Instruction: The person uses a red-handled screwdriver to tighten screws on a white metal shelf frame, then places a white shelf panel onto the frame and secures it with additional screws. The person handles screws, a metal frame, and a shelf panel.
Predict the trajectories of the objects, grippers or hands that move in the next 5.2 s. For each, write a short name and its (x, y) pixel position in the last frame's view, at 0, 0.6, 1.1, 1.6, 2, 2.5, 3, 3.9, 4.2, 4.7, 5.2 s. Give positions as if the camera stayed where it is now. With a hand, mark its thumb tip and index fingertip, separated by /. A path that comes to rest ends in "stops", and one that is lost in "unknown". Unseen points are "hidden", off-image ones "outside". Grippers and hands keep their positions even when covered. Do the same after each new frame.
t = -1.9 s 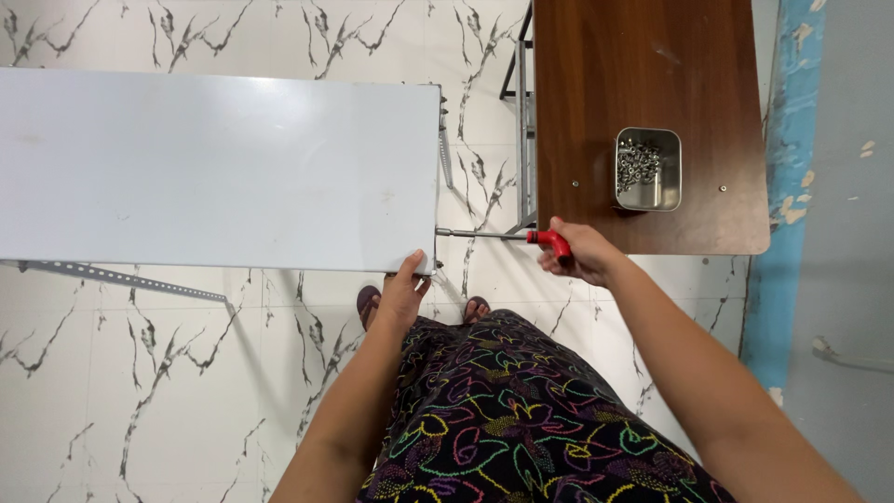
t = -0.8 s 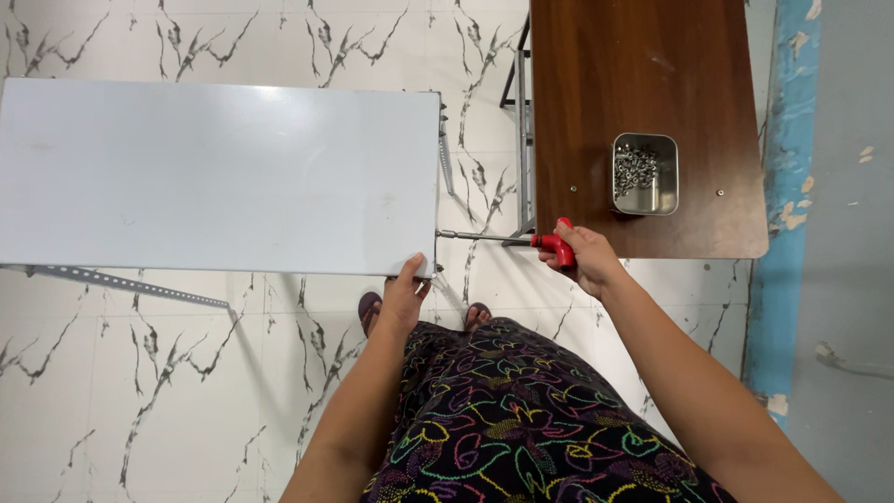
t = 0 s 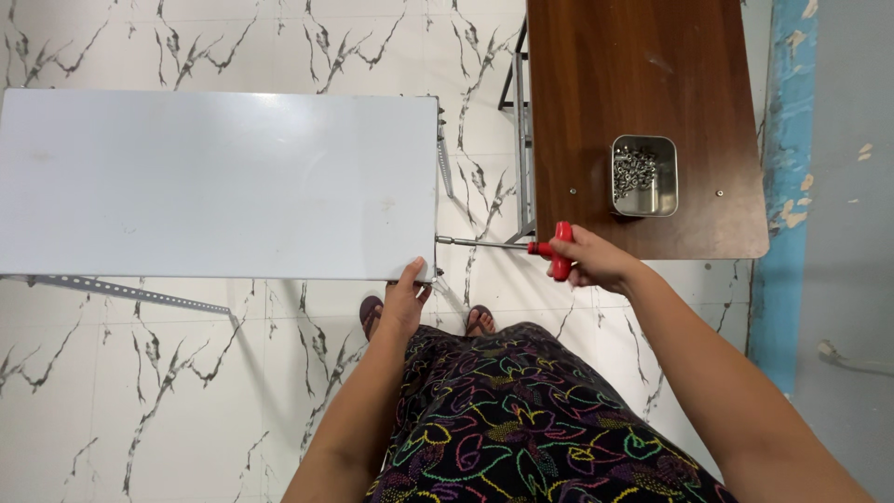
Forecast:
red T-handle socket screwdriver: (531, 247) (564, 245) (534, 266) (532, 265) (530, 262) (530, 261) (529, 252) (536, 275) (535, 268) (541, 277) (534, 268)
right hand: (555, 241)/(556, 247) (596, 240)/(588, 242) (564, 247)/(552, 259) (555, 246)/(553, 267) (544, 246)/(552, 267) (546, 247)/(545, 255) (543, 238)/(544, 241) (544, 272)/(561, 271) (556, 283)/(560, 269) (560, 258)/(559, 270) (544, 248)/(548, 266)

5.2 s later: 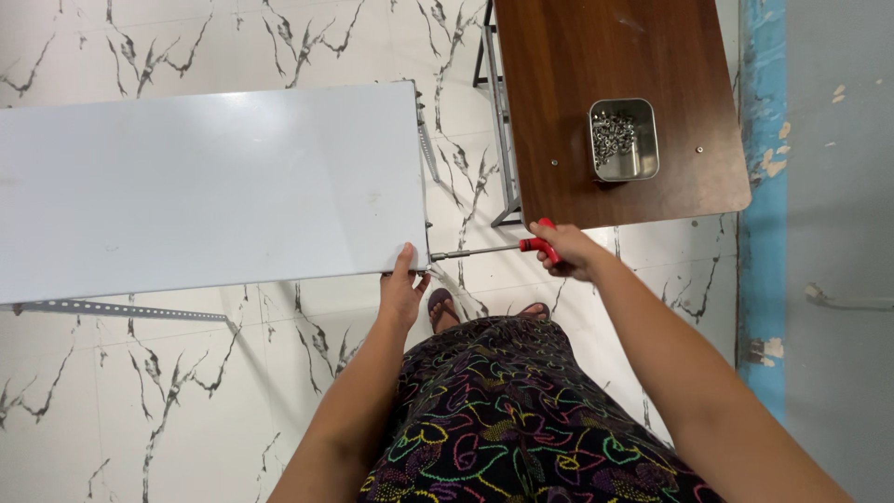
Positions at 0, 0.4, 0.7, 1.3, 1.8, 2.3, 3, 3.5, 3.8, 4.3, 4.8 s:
red T-handle socket screwdriver: (522, 245) (524, 241) (546, 237) (528, 243) (522, 239) (530, 237) (527, 239) (525, 243) (522, 236) (537, 234) (530, 238)
right hand: (531, 223)/(537, 241) (545, 252)/(532, 228) (566, 244)/(562, 228) (552, 218)/(543, 233) (541, 214)/(533, 238) (552, 244)/(553, 225) (551, 216)/(544, 237) (546, 222)/(551, 250) (542, 224)/(540, 230) (559, 244)/(563, 219) (552, 218)/(542, 226)

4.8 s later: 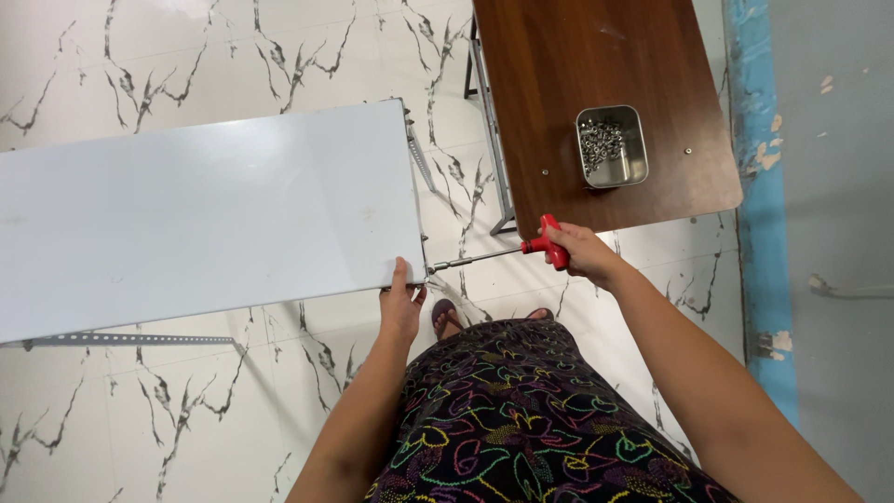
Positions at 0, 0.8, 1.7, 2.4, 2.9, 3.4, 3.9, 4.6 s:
red T-handle socket screwdriver: (525, 247) (516, 240) (527, 247) (518, 240) (546, 244) (522, 251) (519, 246) (532, 261)
left hand: (398, 262)/(405, 265) (400, 261)/(406, 264) (399, 259)/(405, 262) (400, 259)/(407, 262) (400, 260)/(407, 264) (406, 263)/(405, 265) (404, 262)/(406, 265) (440, 284)/(425, 279)
right hand: (546, 227)/(537, 235) (536, 221)/(537, 238) (550, 226)/(543, 240) (538, 224)/(535, 228) (572, 231)/(568, 229) (541, 224)/(539, 246) (540, 255)/(540, 234) (555, 239)/(552, 256)

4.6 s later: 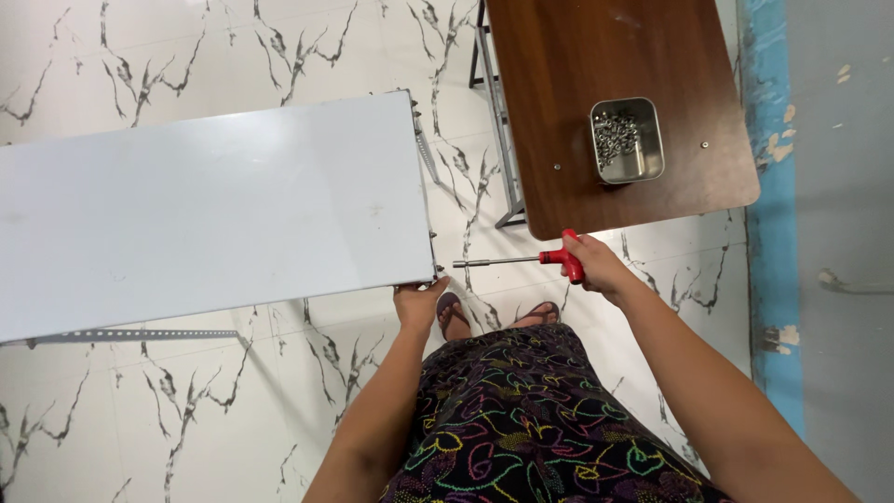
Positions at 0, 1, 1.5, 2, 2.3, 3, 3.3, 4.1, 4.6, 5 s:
red T-handle socket screwdriver: (542, 257) (510, 268) (504, 270) (504, 276) (501, 264) (499, 271) (498, 267) (506, 276) (501, 271) (500, 263)
left hand: (447, 280)/(432, 274) (430, 301)/(414, 288) (425, 304)/(413, 297) (425, 303)/(410, 293) stops
right hand: (566, 235)/(562, 252) (529, 241)/(533, 261) (521, 242)/(528, 266) (518, 255)/(529, 279) (512, 244)/(522, 267) (512, 258)/(524, 274) (512, 266)/(519, 253) (528, 258)/(527, 274) (520, 247)/(521, 268) (516, 272)/(518, 250)

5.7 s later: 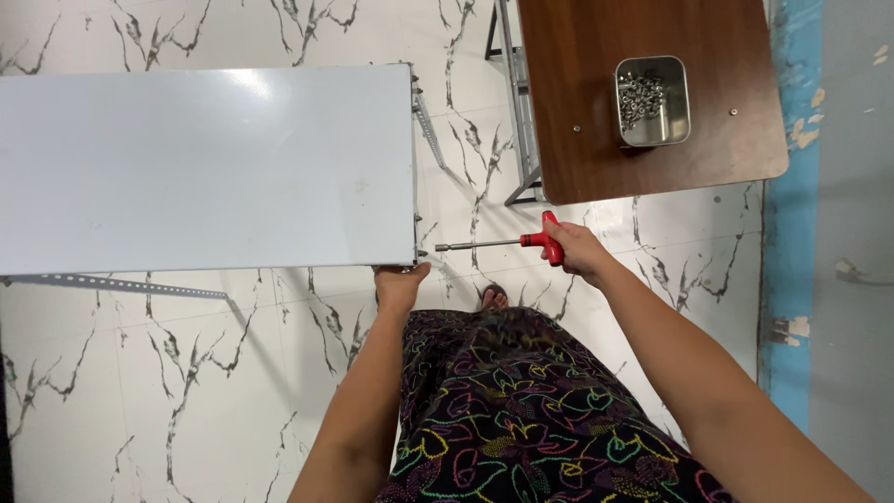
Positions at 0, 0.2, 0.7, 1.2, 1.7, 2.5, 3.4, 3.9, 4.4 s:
right hand: (547, 220)/(542, 240) (540, 219)/(537, 242) (525, 219)/(524, 224) (557, 219)/(554, 219) (538, 217)/(535, 238) (530, 210)/(528, 219) (547, 214)/(543, 234) (537, 212)/(535, 237) (537, 237)/(541, 215)

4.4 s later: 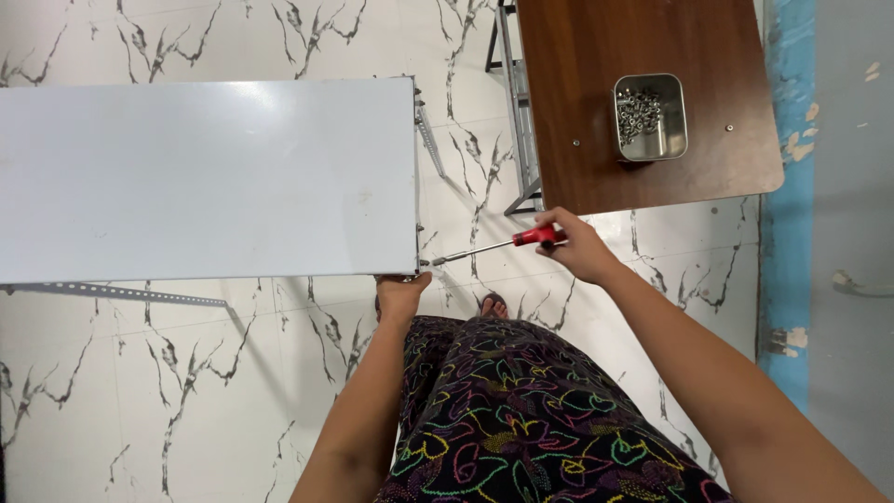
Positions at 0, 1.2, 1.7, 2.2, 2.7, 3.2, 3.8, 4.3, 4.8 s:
red T-handle socket screwdriver: (517, 239) (511, 240) (586, 200) (579, 176) (550, 163) (596, 168) stops
left hand: (430, 274)/(414, 262) (431, 276)/(417, 267) (431, 275)/(417, 266) (399, 290)/(402, 280) (394, 284)/(396, 272) (403, 306)/(402, 318) (394, 229)/(396, 226) (384, 265)/(384, 259) (424, 236)/(424, 227)
right hand: (538, 248)/(541, 226) (530, 247)/(531, 225) (621, 194)/(606, 213) (615, 185)/(612, 195) (564, 195)/(576, 173) (548, 182)/(553, 172) (444, 210)/(423, 220) (437, 229)/(432, 232) (448, 232)/(447, 242)

